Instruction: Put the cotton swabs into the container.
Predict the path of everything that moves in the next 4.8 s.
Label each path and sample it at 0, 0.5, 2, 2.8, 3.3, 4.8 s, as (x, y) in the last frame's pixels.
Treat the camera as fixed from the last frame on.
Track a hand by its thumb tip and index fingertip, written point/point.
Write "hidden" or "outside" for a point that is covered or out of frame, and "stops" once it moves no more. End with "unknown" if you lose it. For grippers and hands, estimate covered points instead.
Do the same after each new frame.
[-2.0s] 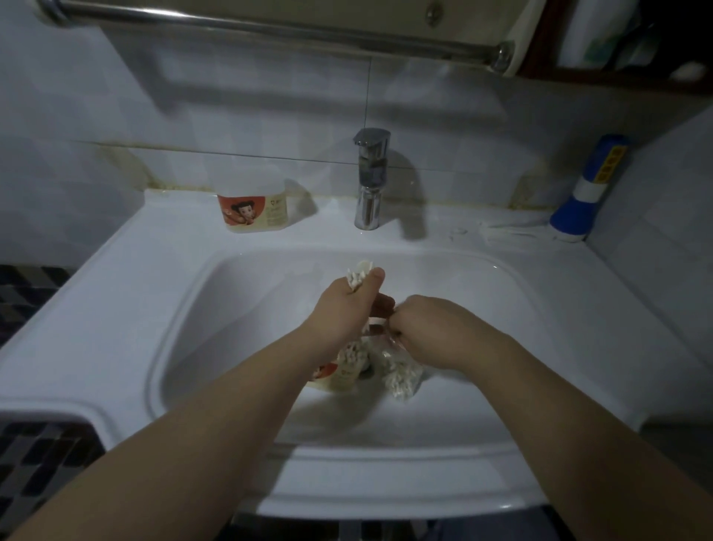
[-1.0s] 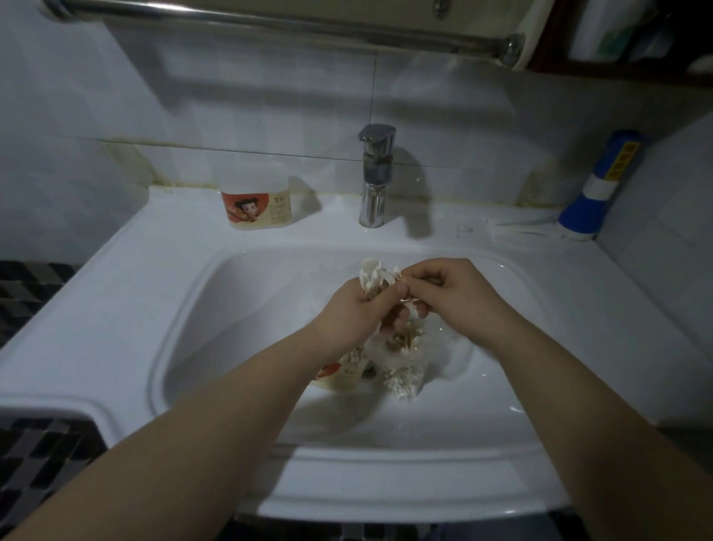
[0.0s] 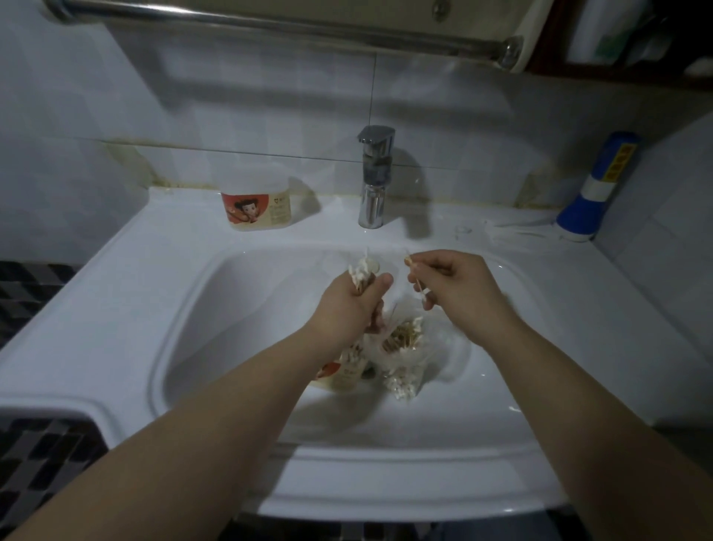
left hand: (389, 271)/(381, 294) (375, 267)/(392, 284) (372, 251)/(383, 273) (368, 248)/(375, 276) (384, 251)/(404, 278) (372, 249)/(378, 275)
right hand: (413, 263)/(407, 263) (386, 296)/(372, 266) (394, 341)/(405, 348) (403, 335)/(408, 340) (396, 300)/(397, 309) (378, 280)/(380, 274)

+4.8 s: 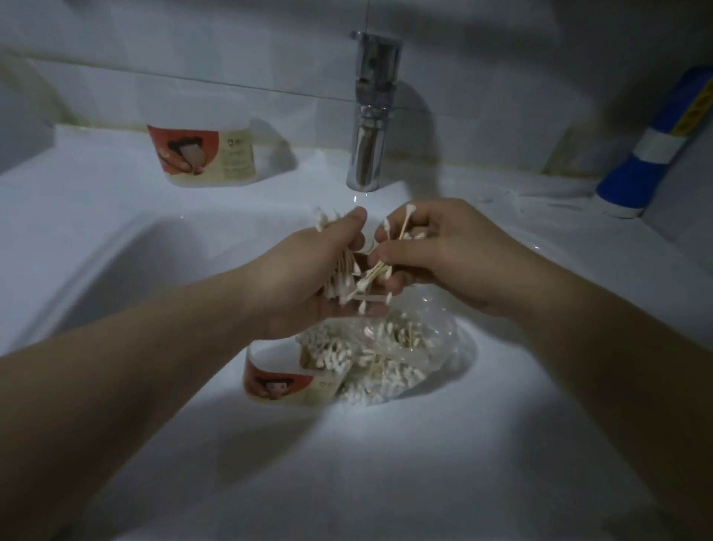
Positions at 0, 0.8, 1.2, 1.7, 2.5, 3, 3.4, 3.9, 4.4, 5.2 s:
bunch of cotton swabs: (339, 262) (374, 268) (370, 257) (366, 258) (374, 257) (363, 260) (369, 260) (370, 259) (369, 269) (342, 246)
left hand: (366, 210)/(373, 249) (411, 270)/(415, 291) (399, 258)/(399, 282) (393, 240)/(405, 273) (400, 270)/(402, 282) (389, 255)/(398, 268) (394, 252)/(408, 268) (404, 250)/(410, 271) (399, 252)/(422, 262) (382, 236)/(373, 249)
right hand: (374, 256)/(378, 247) (403, 237)/(404, 244) (439, 190)/(434, 202) (411, 220)/(409, 227) (402, 213)/(381, 215) (437, 186)/(432, 185) (389, 235)/(384, 208) (395, 213)/(374, 185) (355, 325)/(354, 195) (402, 325)/(375, 325)

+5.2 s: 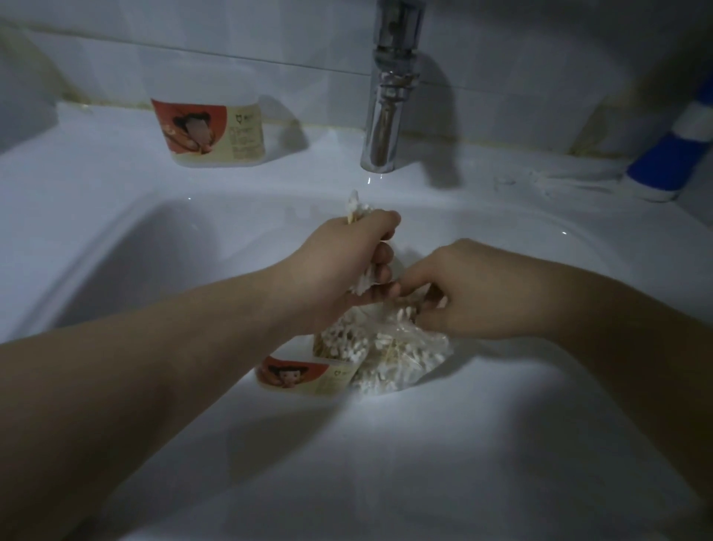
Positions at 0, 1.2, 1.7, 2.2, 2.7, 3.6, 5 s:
bunch of cotton swabs: (359, 229) (373, 232) (387, 241) (362, 204) (345, 202) (380, 240) (361, 228)
left hand: (401, 218)/(392, 232) (405, 227)/(405, 253) (422, 235)/(435, 254) (412, 207)/(384, 221) (374, 198)/(367, 218) (412, 221)/(428, 237) (395, 220)/(392, 234)
right hand: (421, 314)/(392, 313) (430, 255)/(421, 251) (419, 234)/(416, 224) (407, 281)/(383, 261) (423, 246)/(421, 252) (376, 310)/(376, 175) (371, 272)/(374, 176)

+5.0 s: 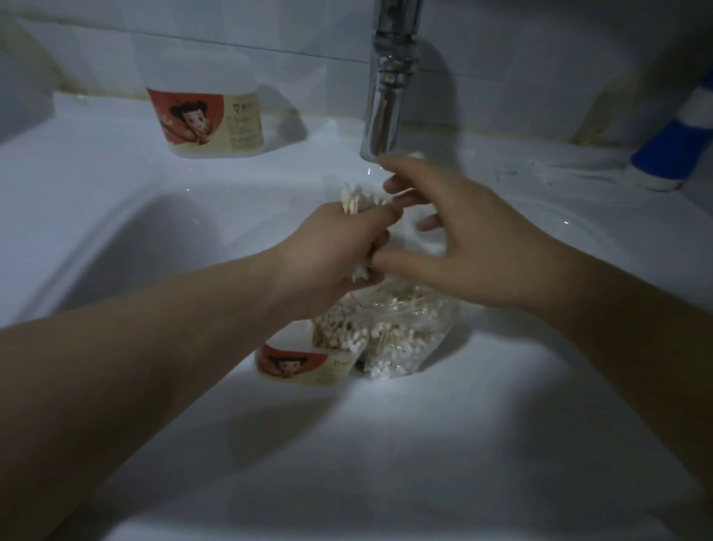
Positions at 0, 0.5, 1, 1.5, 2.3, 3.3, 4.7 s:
bunch of cotton swabs: (360, 218) (360, 208) (371, 225) (385, 238) (371, 227) (373, 221) (374, 227)
left hand: (394, 210)/(392, 223) (395, 200)/(395, 219) (408, 218)/(402, 250) (419, 220)/(436, 249) (407, 225)/(404, 240) (403, 219)/(401, 235) (399, 227)/(388, 247)
right hand: (370, 262)/(372, 164) (388, 330)/(395, 299) (404, 287)/(409, 283) (417, 228)/(420, 212) (415, 289)/(411, 297) (395, 309)/(404, 305) (411, 313)/(394, 289)

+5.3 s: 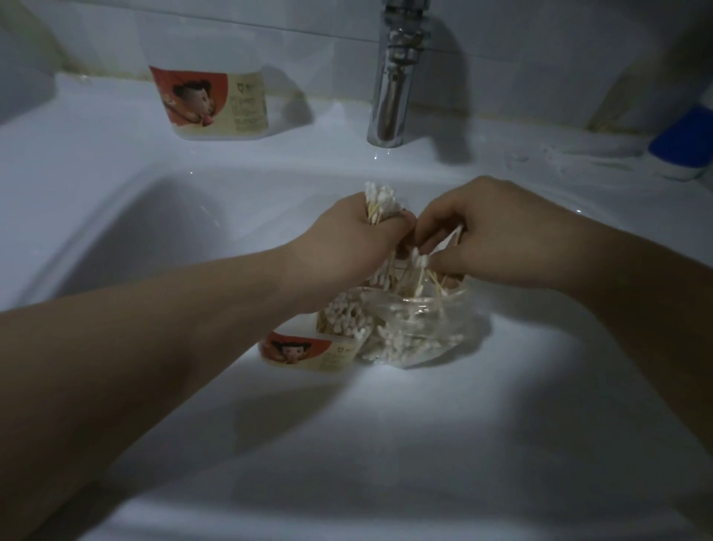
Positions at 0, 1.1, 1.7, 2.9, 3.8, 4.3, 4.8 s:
bunch of cotton swabs: (381, 214) (379, 218) (353, 182) (385, 208) (391, 212) (391, 215) (384, 208)
left hand: (412, 215)/(412, 236) (405, 222)/(408, 229) (394, 165)/(390, 178) (410, 194)/(430, 210) (425, 198)/(428, 210) (424, 204)/(424, 226) (409, 182)/(417, 199)
right hand: (440, 258)/(409, 250) (449, 207)/(426, 189) (453, 198)/(429, 180) (431, 197)/(434, 178) (466, 165)/(467, 143) (442, 175)/(440, 149) (424, 169)/(424, 152)

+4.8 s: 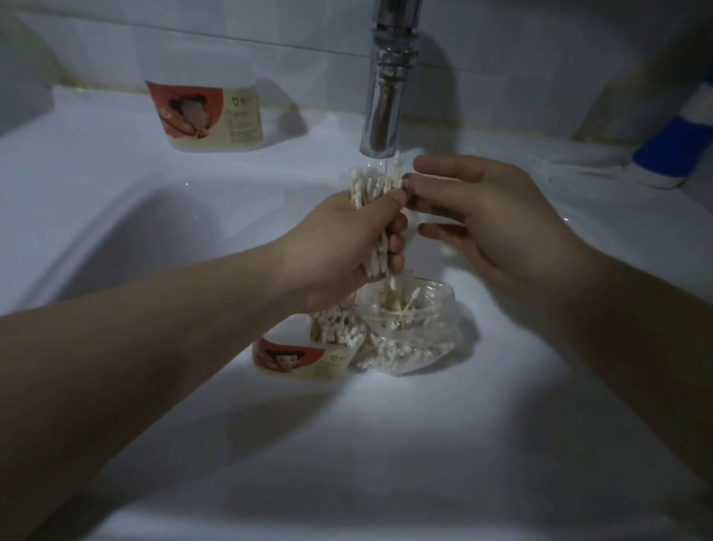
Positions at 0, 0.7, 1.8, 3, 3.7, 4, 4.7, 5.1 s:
bunch of cotton swabs: (375, 218) (348, 198) (380, 223) (357, 222) (365, 222) (368, 222) (377, 245) (381, 245)
left hand: (400, 192)/(408, 209) (380, 173)/(384, 192) (412, 210)/(419, 221) (395, 202)/(390, 221) (401, 218)/(397, 239) (399, 222)/(400, 239) (405, 228)/(418, 244) (421, 260)/(439, 238)
right hand: (414, 180)/(415, 163) (376, 248)/(395, 257) (423, 187)/(412, 149) (398, 313)/(391, 312) (406, 282)/(400, 280) (424, 249)/(405, 251) (415, 241)/(408, 231) (416, 223)/(385, 223)

